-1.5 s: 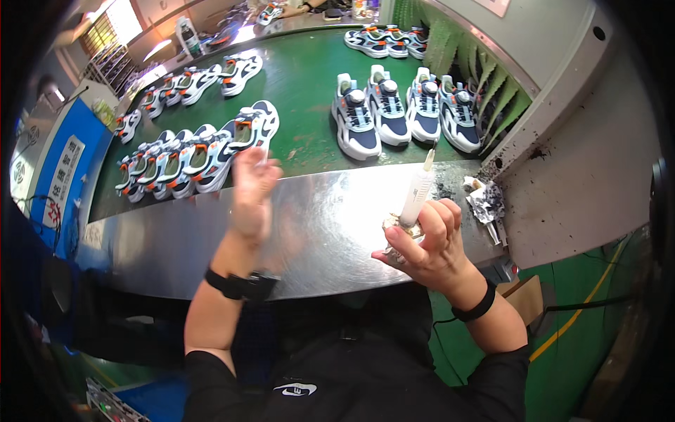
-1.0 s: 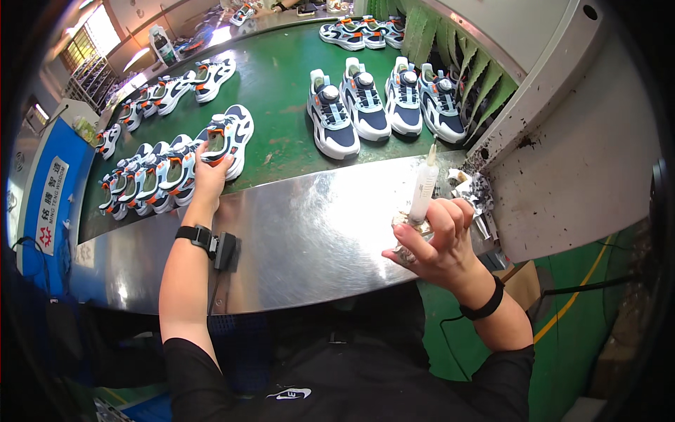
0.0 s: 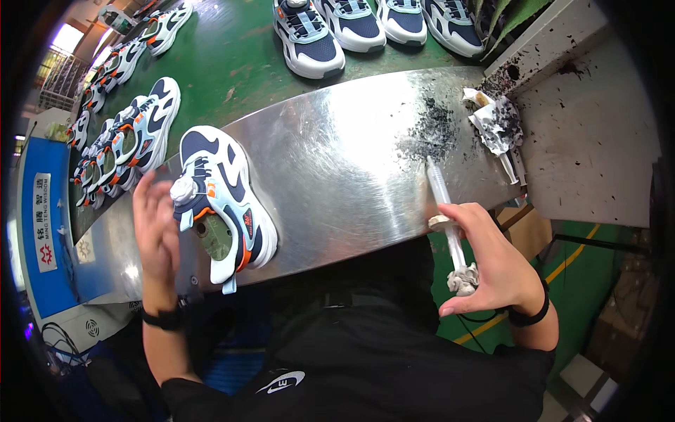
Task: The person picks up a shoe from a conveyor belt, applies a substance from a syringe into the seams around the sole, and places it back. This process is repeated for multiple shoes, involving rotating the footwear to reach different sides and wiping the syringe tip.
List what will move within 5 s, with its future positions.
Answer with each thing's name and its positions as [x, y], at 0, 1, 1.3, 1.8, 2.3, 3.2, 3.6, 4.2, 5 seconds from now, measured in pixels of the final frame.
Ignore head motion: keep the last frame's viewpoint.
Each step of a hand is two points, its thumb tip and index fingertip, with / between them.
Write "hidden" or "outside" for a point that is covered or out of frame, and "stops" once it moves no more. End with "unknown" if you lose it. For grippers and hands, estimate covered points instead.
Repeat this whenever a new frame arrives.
glue syringe wrapped with rag: [446, 216] [362, 224] [246, 278] [219, 258] [252, 248] [278, 231] [287, 238] [312, 276] [318, 268]
navy and white sneaker: [224, 206] [240, 215] [253, 228] [255, 235] [240, 221] [222, 216] [222, 216] [217, 220] [221, 254]
left hand: [163, 209]/[152, 170] [160, 221]/[175, 147] [179, 260]/[169, 179] [179, 273]/[166, 188] [158, 239]/[173, 160] [152, 192]/[176, 154] [152, 184]/[180, 153] [148, 175]/[170, 150] [140, 220]/[159, 201]
right hand: [439, 310]/[446, 207] [560, 421]/[382, 200] unknown

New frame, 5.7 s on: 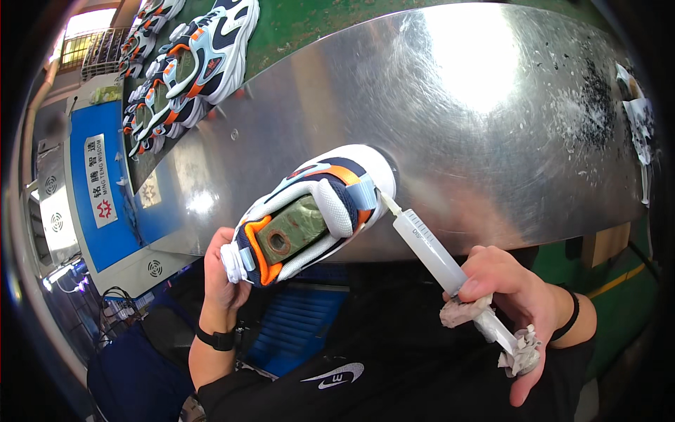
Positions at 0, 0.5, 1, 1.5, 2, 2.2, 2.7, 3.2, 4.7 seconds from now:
glue syringe wrapped with rag: [440, 263] [441, 281] [434, 325] [487, 392] [527, 392] [526, 379] [512, 348] [595, 267] [596, 167]
navy and white sneaker: [311, 216] [328, 223] [340, 233] [357, 238] [393, 217] [403, 213] [400, 180] [346, 206] outside
navy and white sneaker: [219, 51] [219, 51] [219, 51] [219, 51] [219, 51] [219, 51] [219, 51] [219, 51] [279, 92]
left hand: [233, 239]/[243, 236] [283, 310]/[301, 250] [346, 334]/[384, 287] [394, 326]/[427, 283] [449, 297]/[486, 265] [467, 285]/[500, 258] [475, 277]/[521, 239] [358, 320]/[412, 253] [303, 141]/[220, 78]
right hand: [497, 403]/[460, 294] outside/[457, 319] outside/[436, 372] unknown

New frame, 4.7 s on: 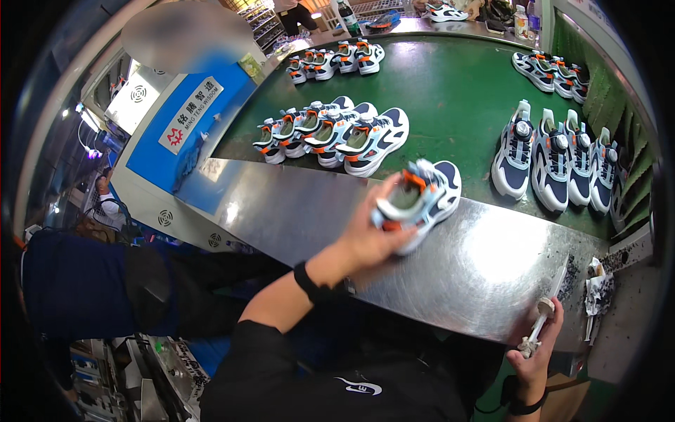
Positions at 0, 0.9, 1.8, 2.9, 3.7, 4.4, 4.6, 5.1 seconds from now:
glue syringe wrapped with rag: [546, 306] [545, 329] [496, 290] [488, 305] [467, 350] [460, 339] [453, 329] [447, 326]
navy and white sneaker: [418, 204] [435, 240] [421, 254] [430, 233] [428, 252] [390, 275] [378, 278] [391, 284]
left hand: [413, 234]/[400, 174] [446, 208]/[454, 185] [424, 281]/[451, 229] [422, 215]/[445, 207] [412, 196]/[437, 195] [356, 216]/[366, 210] [330, 245]/[332, 241] [340, 321]/[356, 295]
right hand: [509, 355]/[556, 299] [561, 411]/[561, 319] [566, 349]/[514, 293] [541, 383]/[505, 311] outside/[484, 358] outside/[476, 348] outside/[464, 337] outside/[454, 336]

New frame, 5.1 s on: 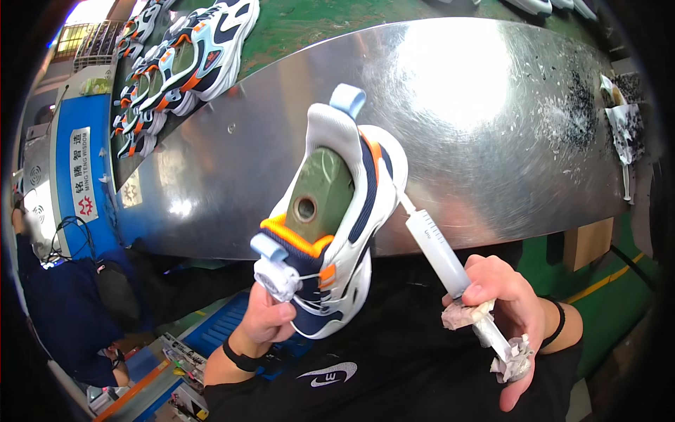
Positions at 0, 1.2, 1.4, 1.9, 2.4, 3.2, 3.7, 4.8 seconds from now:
glue syringe wrapped with rag: [446, 264] [510, 385] [534, 377] [524, 352] [510, 331] [568, 162] [564, 166] [575, 216]
navy and white sneaker: [330, 219] [364, 222] [386, 207] [398, 183] [399, 166] [349, 41] outside outside
left hand: [295, 311]/[304, 245] [402, 317]/[442, 277] [436, 295]/[476, 263] [471, 261]/[501, 232] [478, 256]/[511, 231] [353, 130]/[370, 85] [196, 100]/[175, 84] [239, 109]/[237, 81]

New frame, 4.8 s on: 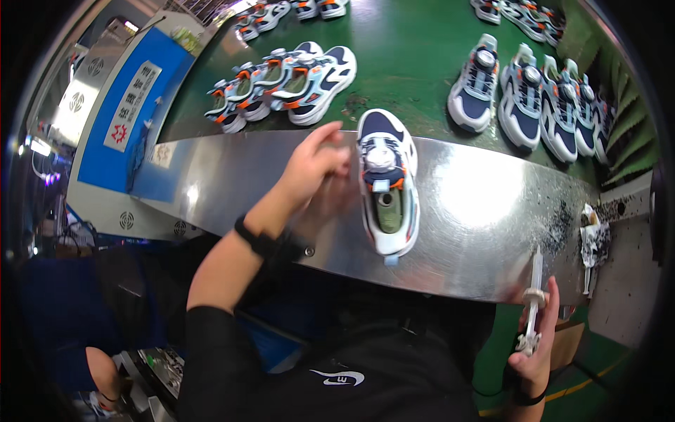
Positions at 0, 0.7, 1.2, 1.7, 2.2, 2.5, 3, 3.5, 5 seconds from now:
glue syringe wrapped with rag: [535, 292] [544, 272] [502, 275] [494, 263] [490, 263] [483, 261] [471, 279] [467, 312] [431, 288]
navy and white sneaker: [387, 181] [407, 216] [407, 234] [398, 227] [389, 206] [388, 199] [389, 200] [392, 208] [351, 248]
left hand: [348, 150]/[345, 129] [397, 180]/[416, 137] [385, 253]/[415, 176] [382, 241]/[409, 166] [376, 187]/[395, 133] [368, 173]/[395, 149] [365, 154]/[398, 149] [359, 140]/[392, 137] [289, 287]/[303, 261]

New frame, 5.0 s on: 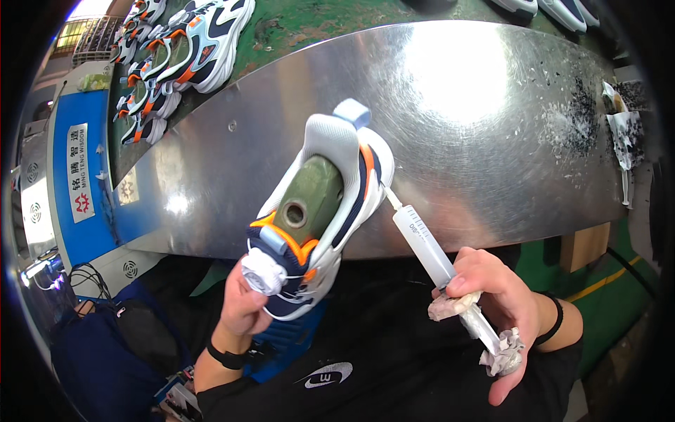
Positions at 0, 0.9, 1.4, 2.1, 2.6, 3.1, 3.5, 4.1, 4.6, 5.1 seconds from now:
glue syringe wrapped with rag: [432, 258] [491, 360] [537, 365] [518, 332] [509, 315] [561, 241] [561, 205] [578, 195] [590, 206] [600, 240]
navy and white sneaker: [320, 211] [358, 214] [384, 195] [396, 163] [399, 150] [347, 178] outside stops
navy and white sneaker: [214, 45] [214, 45] [214, 45] [214, 45] [214, 45] [214, 45] [214, 45] [244, 17] [309, 123] [355, 117]
left hand: [264, 294]/[274, 248] [381, 323]/[417, 265] [444, 288]/[475, 258] [478, 249]/[507, 212] [483, 243]/[513, 211] [337, 300]/[366, 221] outside/[403, 0] [246, 32]/[214, 23] [318, 221]/[242, 150] [321, 31]/[303, 23]

